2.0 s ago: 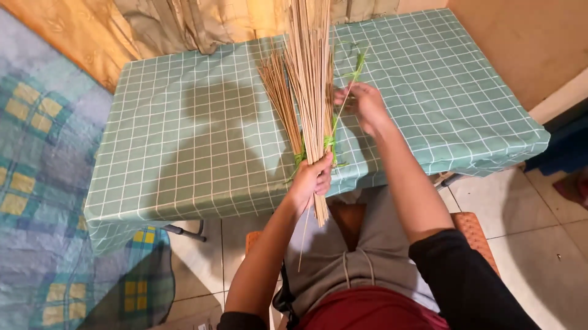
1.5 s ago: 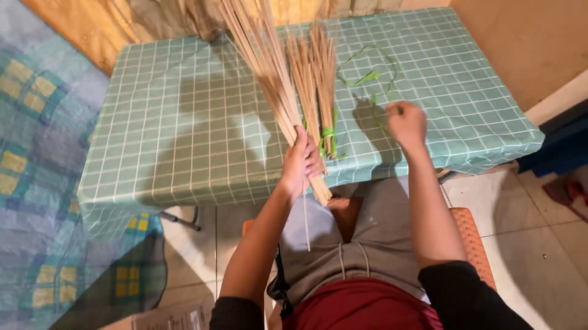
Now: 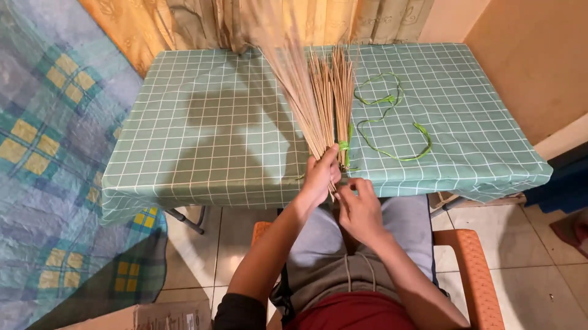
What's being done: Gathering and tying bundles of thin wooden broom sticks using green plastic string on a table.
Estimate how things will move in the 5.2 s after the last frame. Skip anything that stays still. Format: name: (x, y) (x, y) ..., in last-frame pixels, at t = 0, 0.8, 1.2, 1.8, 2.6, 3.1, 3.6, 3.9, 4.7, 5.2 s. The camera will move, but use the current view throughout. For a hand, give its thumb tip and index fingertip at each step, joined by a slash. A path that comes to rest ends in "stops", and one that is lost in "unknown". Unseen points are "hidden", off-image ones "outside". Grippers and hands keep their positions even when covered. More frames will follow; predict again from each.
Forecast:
bundle of thin wooden sticks: (301, 101) (253, 113) (253, 115) (276, 111) (301, 111) (285, 121) (280, 123) (316, 109) (309, 111) (296, 112)
left hand: (337, 141)/(335, 164) (290, 135)/(306, 153) (299, 135)/(306, 154) (328, 139)/(325, 161) (360, 161)/(345, 155) (355, 156)/(356, 176) (353, 165)/(357, 162) (359, 160)/(355, 153) (331, 144)/(340, 157) (341, 147)/(330, 172)
right hand: (339, 192)/(342, 196) (341, 200)/(356, 185) (351, 192)/(354, 185) (338, 200)/(340, 179) (342, 198)/(337, 186) (366, 208)/(363, 205) (364, 199)/(362, 185) (342, 193)/(352, 189) (405, 150)/(412, 152) (410, 145)/(408, 146)

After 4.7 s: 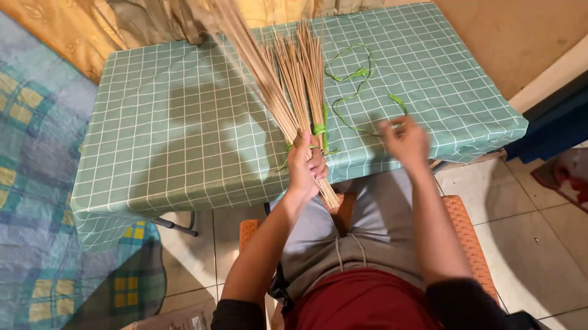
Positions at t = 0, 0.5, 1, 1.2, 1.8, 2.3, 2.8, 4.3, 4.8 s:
bundle of thin wooden sticks: (274, 101) (259, 104) (236, 138) (230, 139) (251, 158) (245, 144) (242, 129) (231, 123) (217, 122)
green plastic string: (358, 90) (357, 95) (356, 125) (347, 118) (353, 120) (347, 131) (335, 136) (339, 147) (335, 136)
left hand: (302, 133)/(314, 144) (313, 134)/(305, 162) (282, 128)/(310, 149) (291, 130)/(319, 151) (304, 132)/(333, 152) (284, 125)/(321, 138) (276, 118)/(316, 130) (305, 123)/(325, 142) (301, 113)/(318, 134)
right hand: (382, 126)/(389, 126) (386, 119)/(384, 120) (341, 162)/(339, 177) (346, 160)/(342, 177) (352, 158)/(343, 177) (343, 177)/(334, 174) (339, 180)/(326, 164) (363, 164)/(363, 165) (345, 159)/(343, 163)

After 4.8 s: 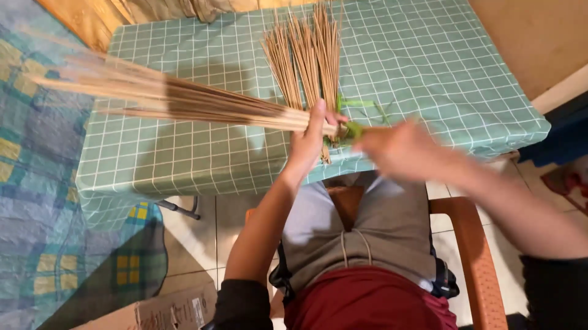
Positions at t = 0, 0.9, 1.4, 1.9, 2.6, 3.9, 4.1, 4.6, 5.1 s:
bundle of thin wooden sticks: (230, 107) (246, 110) (249, 111) (250, 118) (233, 113) (251, 127) (246, 142) (248, 131) (267, 141)
green plastic string: (351, 129) (341, 157) (340, 162) (333, 159) (336, 157) (335, 156) (329, 135) (340, 146) (344, 150)
left hand: (317, 103)/(333, 126) (302, 122)/(330, 145) (304, 124)/(328, 148) (293, 126)/(323, 146) (307, 124)/(320, 144) (317, 137)/(321, 144) (304, 123)/(317, 132) (321, 125)/(325, 134) (334, 136)/(337, 130)
right hand: (359, 154)/(356, 157) (343, 143)/(340, 146) (346, 154)/(341, 150) (351, 136)/(346, 134) (341, 211)/(345, 216) (346, 152)/(342, 151) (335, 156)/(326, 154) (341, 152)/(341, 153) (358, 152)/(367, 145)

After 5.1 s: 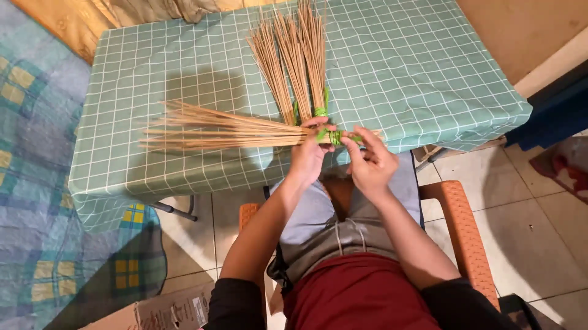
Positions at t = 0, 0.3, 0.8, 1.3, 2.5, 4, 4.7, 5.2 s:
bundle of thin wooden sticks: (257, 133) (260, 132) (238, 147) (243, 159) (234, 158) (232, 118) (236, 100) (259, 81)
green plastic string: (334, 138) (345, 133) (345, 137) (347, 136) (357, 146) (338, 144) (338, 154) (332, 162)
left hand: (323, 124)/(326, 119) (337, 127)/(335, 122) (339, 136)/(341, 129) (341, 134)/(343, 131) (349, 142)/(349, 141) (337, 132)/(335, 133) (337, 138)/(337, 137) (332, 132)/(327, 135)
right hand: (346, 139)/(355, 131) (340, 141)/(345, 141) (352, 140)/(364, 128) (347, 138)/(367, 122) (352, 142)/(354, 138) (343, 147)/(351, 155) (342, 161)/(345, 157) (321, 165)/(330, 149)

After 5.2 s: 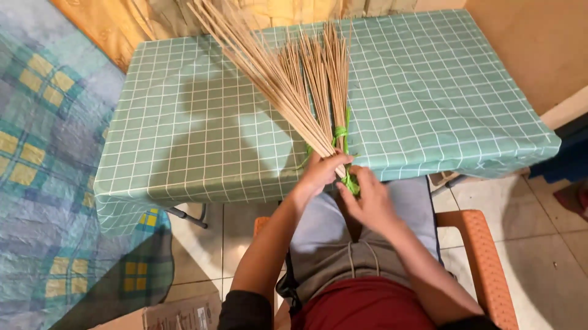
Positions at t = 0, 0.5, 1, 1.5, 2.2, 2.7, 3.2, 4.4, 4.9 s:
bundle of thin wooden sticks: (285, 101) (367, 61) (356, 87) (361, 87) (363, 97) stops
bundle of thin wooden sticks: (294, 81) (298, 97) (297, 99) (310, 100) (310, 99) (304, 101) (271, 109) (275, 105) (281, 114)
bundle of thin wooden sticks: (318, 94) (318, 94) (318, 94) (326, 101) stops
green plastic string: (350, 184) (383, 145) (367, 136) (370, 131) (371, 137) stops
green plastic string: hidden (315, 145) (313, 147) (327, 147) (332, 145) (328, 150) (316, 161) (307, 174) (304, 175)
left hand: (352, 154)/(346, 156) (307, 133)/(317, 135) (306, 132)/(301, 130) (317, 139)/(315, 131) (302, 135)/(306, 133) (298, 134)/(301, 133) (311, 132)/(307, 140) (300, 141)/(302, 140) (302, 144)/(303, 140)
right hand: (339, 186)/(349, 171) (375, 146)/(384, 128) (359, 142)/(364, 126) (352, 135)/(356, 139) (332, 155)/(339, 150) (323, 163)/(336, 152) (315, 174)/(323, 162) (308, 177)/(306, 170) (314, 176)/(311, 166)

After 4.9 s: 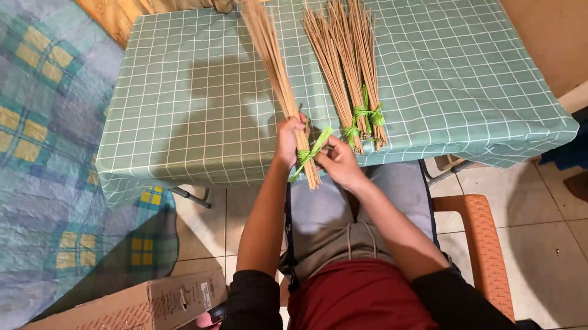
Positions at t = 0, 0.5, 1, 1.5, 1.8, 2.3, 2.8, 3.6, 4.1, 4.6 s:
bundle of thin wooden sticks: (370, 78) (370, 78) (370, 78) (370, 78) (370, 78) (370, 78) (370, 78) (370, 78) (370, 69) (381, 67)
bundle of thin wooden sticks: (283, 92) (260, 100) (246, 90) (243, 94) (238, 102) (245, 101) (258, 95) (304, 90) (309, 87) (324, 89)
bundle of thin wooden sticks: (334, 81) (334, 81) (334, 81) (334, 81) (334, 81) (334, 81) (334, 81) (337, 81) (335, 78) (348, 79)
bundle of thin wooden sticks: (353, 70) (353, 70) (353, 70) (353, 70) (353, 70) (353, 70) (353, 70) (353, 70) (353, 68) (365, 70)
green plastic string: (305, 156) (309, 156) (316, 148) (317, 161) (348, 178) (465, 71) (420, 75) stops
left hand: (304, 124)/(306, 120) (286, 125)/(293, 117) (274, 108)/(293, 113) (273, 97)/(279, 120) (262, 107)/(266, 127) (275, 107)/(272, 128) (287, 107)/(284, 128) (313, 101)/(315, 110) (314, 96)/(318, 103) (326, 81)/(324, 93)
right hand: (316, 157)/(313, 147) (351, 127)/(325, 137) (311, 158)/(317, 142) (314, 168)/(322, 159) (353, 188)/(355, 182) (456, 70)/(461, 70) (413, 78)/(432, 59) (337, 135)/(338, 124) (343, 133)/(340, 111) (350, 127)/(360, 105)

